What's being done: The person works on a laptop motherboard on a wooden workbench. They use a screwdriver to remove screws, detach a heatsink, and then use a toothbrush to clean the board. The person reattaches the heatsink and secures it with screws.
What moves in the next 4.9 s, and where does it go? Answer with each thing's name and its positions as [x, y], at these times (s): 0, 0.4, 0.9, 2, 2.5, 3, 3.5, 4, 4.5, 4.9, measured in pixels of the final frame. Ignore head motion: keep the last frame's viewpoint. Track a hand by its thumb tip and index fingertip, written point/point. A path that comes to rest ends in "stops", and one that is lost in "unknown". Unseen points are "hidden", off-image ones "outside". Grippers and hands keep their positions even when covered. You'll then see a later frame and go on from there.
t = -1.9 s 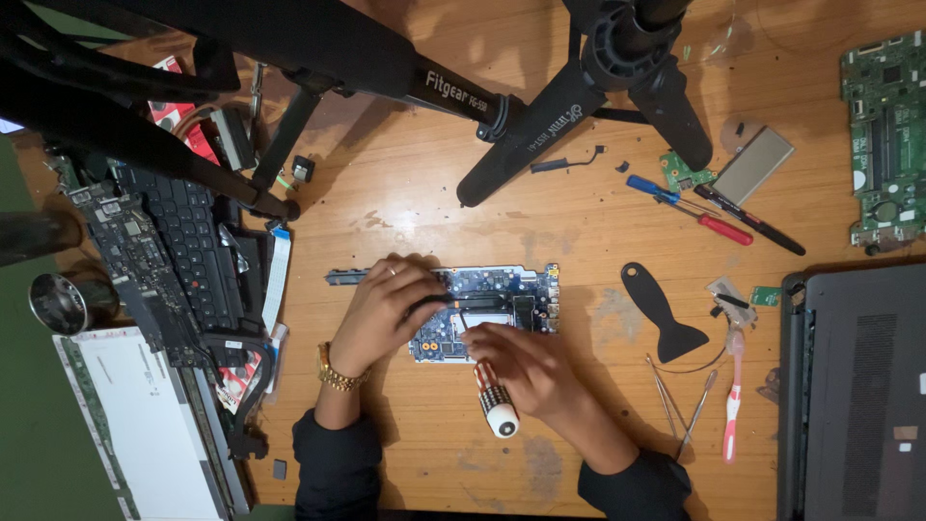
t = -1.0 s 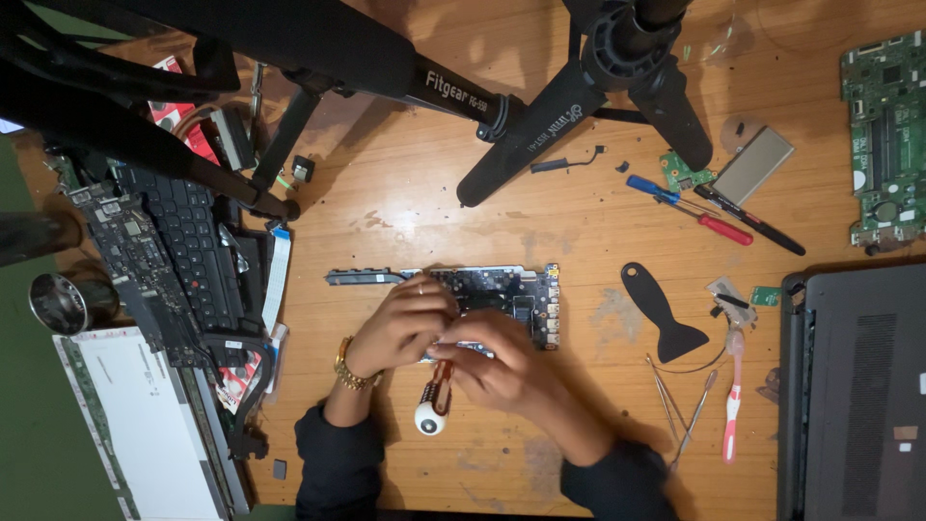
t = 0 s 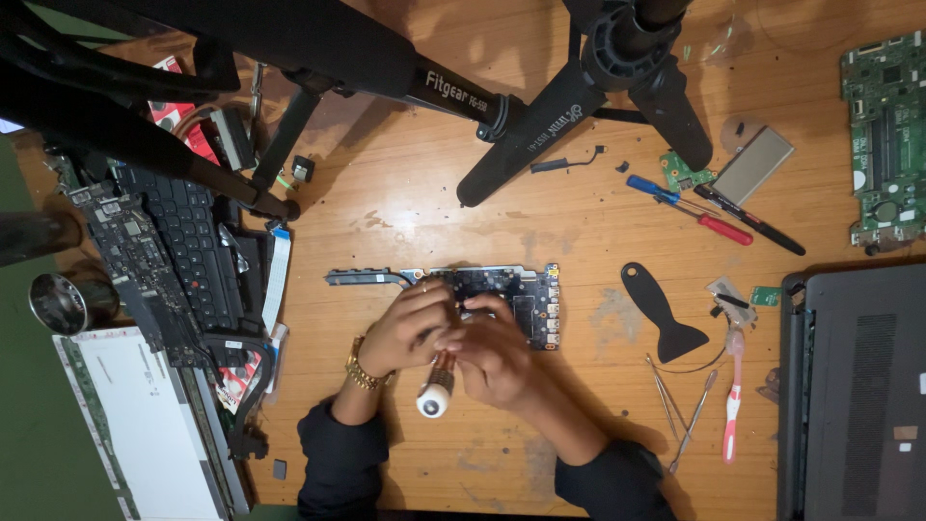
red and white screwdriver: [443, 368] [434, 375] [431, 385] [442, 376] [434, 357] [450, 360] [414, 352] [435, 355] [494, 360] [483, 347]
left hand: [458, 334]/[437, 331] [460, 343]/[463, 332] [455, 349]/[442, 331] [465, 336]/[461, 328] [451, 335]/[456, 315] [462, 337]/[461, 325] [464, 336]/[455, 317] [458, 331]/[452, 313] [452, 301]/[456, 274] [438, 297]/[453, 280]
right hand: [444, 344]/[447, 344] [443, 350]/[436, 344] [432, 348]/[428, 350] [440, 352]/[448, 351] [449, 341]/[446, 327] [442, 345]/[446, 336] [432, 354]/[447, 340] [445, 342]/[447, 338] [483, 340]/[470, 325] [471, 329]/[479, 312]

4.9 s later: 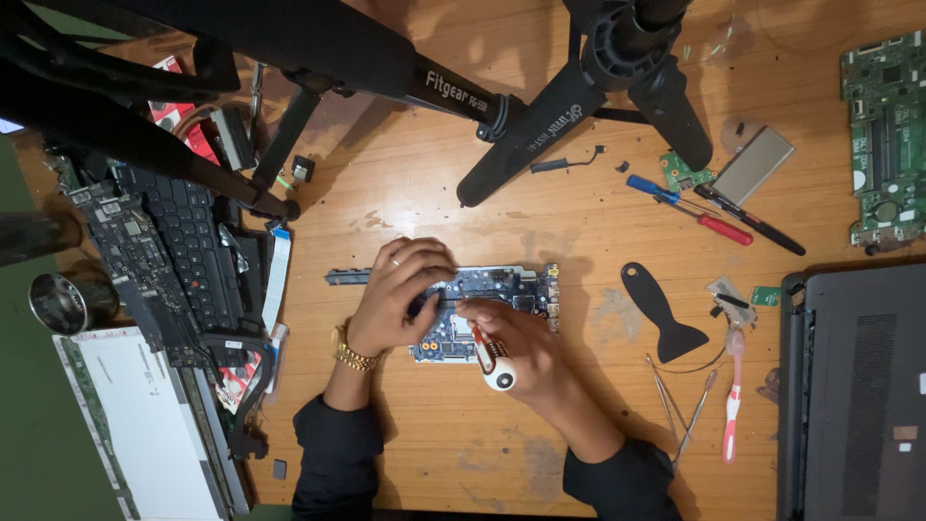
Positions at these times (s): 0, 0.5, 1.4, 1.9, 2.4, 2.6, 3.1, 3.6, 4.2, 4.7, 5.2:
red and white screwdriver: [483, 347] [474, 350] [453, 353] [445, 354] [441, 360] [440, 373] [435, 363] [444, 356] [437, 357] [440, 353] [430, 372]
left hand: [438, 297]/[453, 280] [440, 295]/[453, 288] [457, 309]/[461, 304] [452, 304]/[454, 312] [460, 311]/[446, 312] [465, 337]/[444, 313] [457, 319]/[443, 313] [463, 313]/[452, 310] [462, 322]/[450, 309] [456, 310]/[447, 307] [460, 322]/[441, 310]
right hand: [471, 329]/[480, 312] [466, 337]/[476, 325] [465, 323]/[450, 312] [470, 366]/[455, 337] [444, 353]/[438, 338] [435, 355]/[435, 342] [451, 368]/[441, 332] [463, 371]/[440, 329] [449, 376]/[443, 331] [455, 368]/[444, 321] [431, 340]/[438, 336]

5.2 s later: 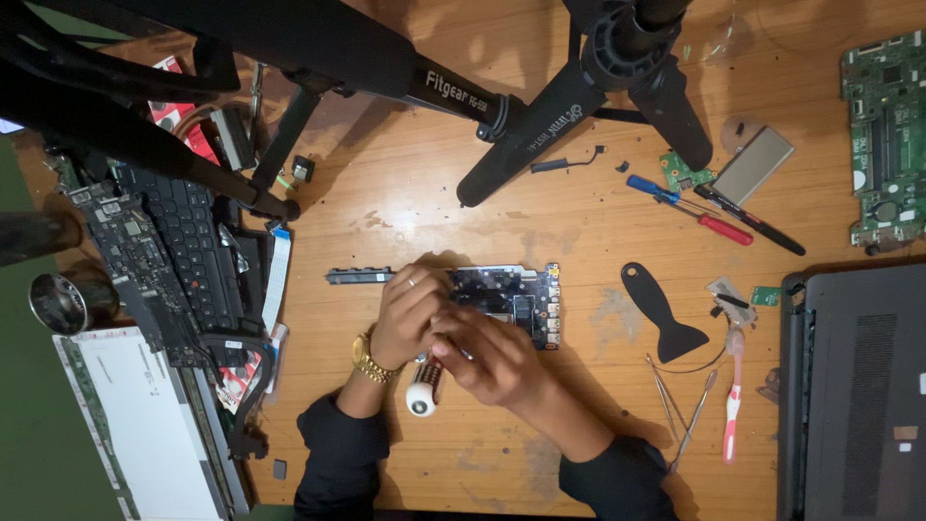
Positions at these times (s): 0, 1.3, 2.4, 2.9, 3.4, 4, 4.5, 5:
red and white screwdriver: [430, 372] [419, 356] [430, 343] [422, 356] [420, 360] [419, 369] [439, 361] [596, 370]
black and copper heatsink: [379, 276] [379, 276] [379, 276] [379, 276] [379, 276] [379, 276] [379, 276] [431, 297]
right hand: [431, 340]/[438, 336] [443, 330]/[437, 324] [442, 331]/[438, 323] [439, 340]/[439, 330] [435, 339]/[437, 325] [431, 338]/[436, 321] [442, 328]/[434, 330] [591, 392]/[596, 378]

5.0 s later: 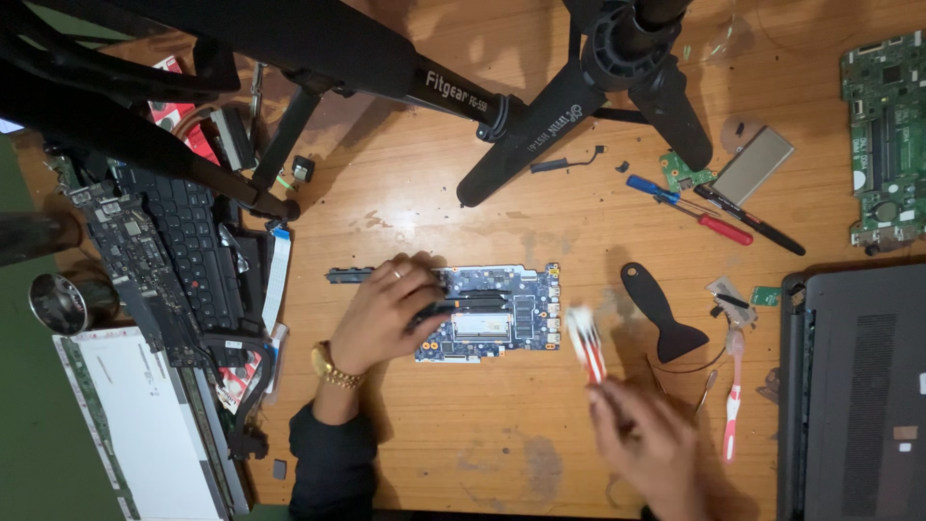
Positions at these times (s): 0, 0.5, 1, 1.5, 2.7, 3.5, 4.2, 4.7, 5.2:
red and white screwdriver: [598, 370] [615, 319] stops
blue laptop motherboard: [485, 313] [485, 313] [485, 313] [485, 313] [485, 313] [485, 313] [483, 318] [492, 351] [505, 394]
black and copper heatsink: [434, 298] [434, 295] [433, 298] [431, 304] [425, 293] [425, 294] [437, 285] [449, 314] [450, 387]
left hand: [453, 320]/[438, 302] [447, 313]/[441, 302] [446, 315]/[437, 305] [446, 316]/[437, 308] [416, 286]/[423, 292] [423, 295]/[422, 294] [429, 283]/[429, 282] [447, 311]/[448, 317] [449, 393]/[445, 390]
right hand: [593, 392]/[598, 378] [620, 344]/[629, 336] [618, 341]/[628, 334] [618, 342]/[628, 333] [618, 341]/[626, 333] [614, 343]/[629, 332] [548, 352]/[566, 337] [543, 390]/[552, 346] [543, 415]/[541, 409]

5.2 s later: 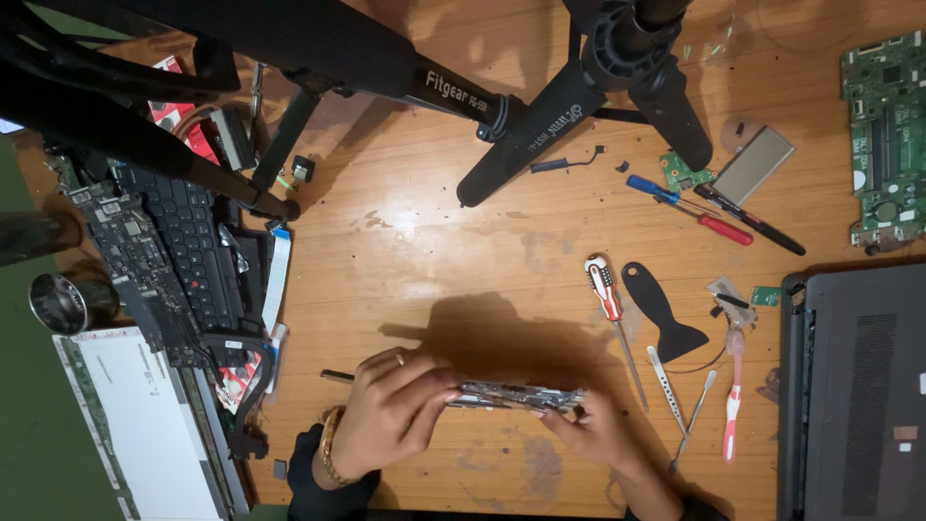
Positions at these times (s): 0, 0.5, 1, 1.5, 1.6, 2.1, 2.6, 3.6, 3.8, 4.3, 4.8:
black and copper heatsink: [451, 388] [457, 386] [463, 383] [469, 379] [469, 379] [469, 376] [469, 376] [471, 372] [472, 370] [472, 365] [472, 359]
left hand: [450, 393]/[446, 391] [451, 380]/[449, 385] [457, 381]/[454, 384] [465, 384]/[457, 383] [468, 382]/[459, 384] [467, 381]/[460, 379] [467, 384]/[458, 384] [470, 380]/[465, 378] [467, 378]/[462, 378] [468, 370]/[461, 372] [468, 366]/[463, 365]
right hand: [544, 415]/[542, 409] [539, 413]/[542, 409] [541, 414]/[539, 408] [540, 409]/[544, 407] [545, 409]/[546, 402] [544, 407]/[543, 401] [544, 406]/[545, 399] [546, 404]/[546, 401] [545, 404]/[546, 398] [547, 403]/[545, 392] [547, 403]/[544, 388]

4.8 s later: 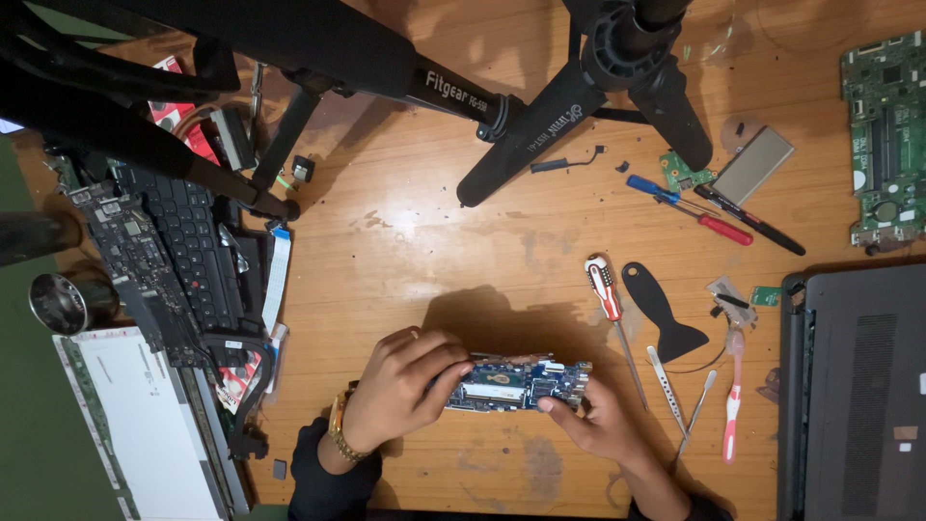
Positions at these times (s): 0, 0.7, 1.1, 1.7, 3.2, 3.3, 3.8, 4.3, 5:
blue laptop motherboard: [508, 384] [503, 377] [497, 370] [500, 378] [498, 352] stops
black and copper heatsink: [472, 359] [461, 345] [408, 304] [415, 303] [420, 278] [420, 278] [422, 280] stops
pink and white toothbrush: [734, 395] [734, 395] [734, 395] [734, 395] [734, 395] [734, 395] [737, 388] [653, 403] [525, 399]
left hand: [468, 366]/[463, 365] [462, 357]/[460, 352] [411, 305]/[423, 308] [403, 313]/[411, 323] [410, 278]/[412, 278] [410, 281]/[412, 281] [419, 285]/[416, 284] [437, 311]/[416, 289] [442, 306]/[414, 293]
right hand: [547, 403]/[544, 388] [546, 402]/[542, 389] [550, 393]/[548, 365] [559, 393]/[556, 379] [553, 367]/[581, 325] [559, 365]/[584, 325] [736, 383]/[770, 379] [636, 393]/[631, 374] [494, 372]/[477, 340]

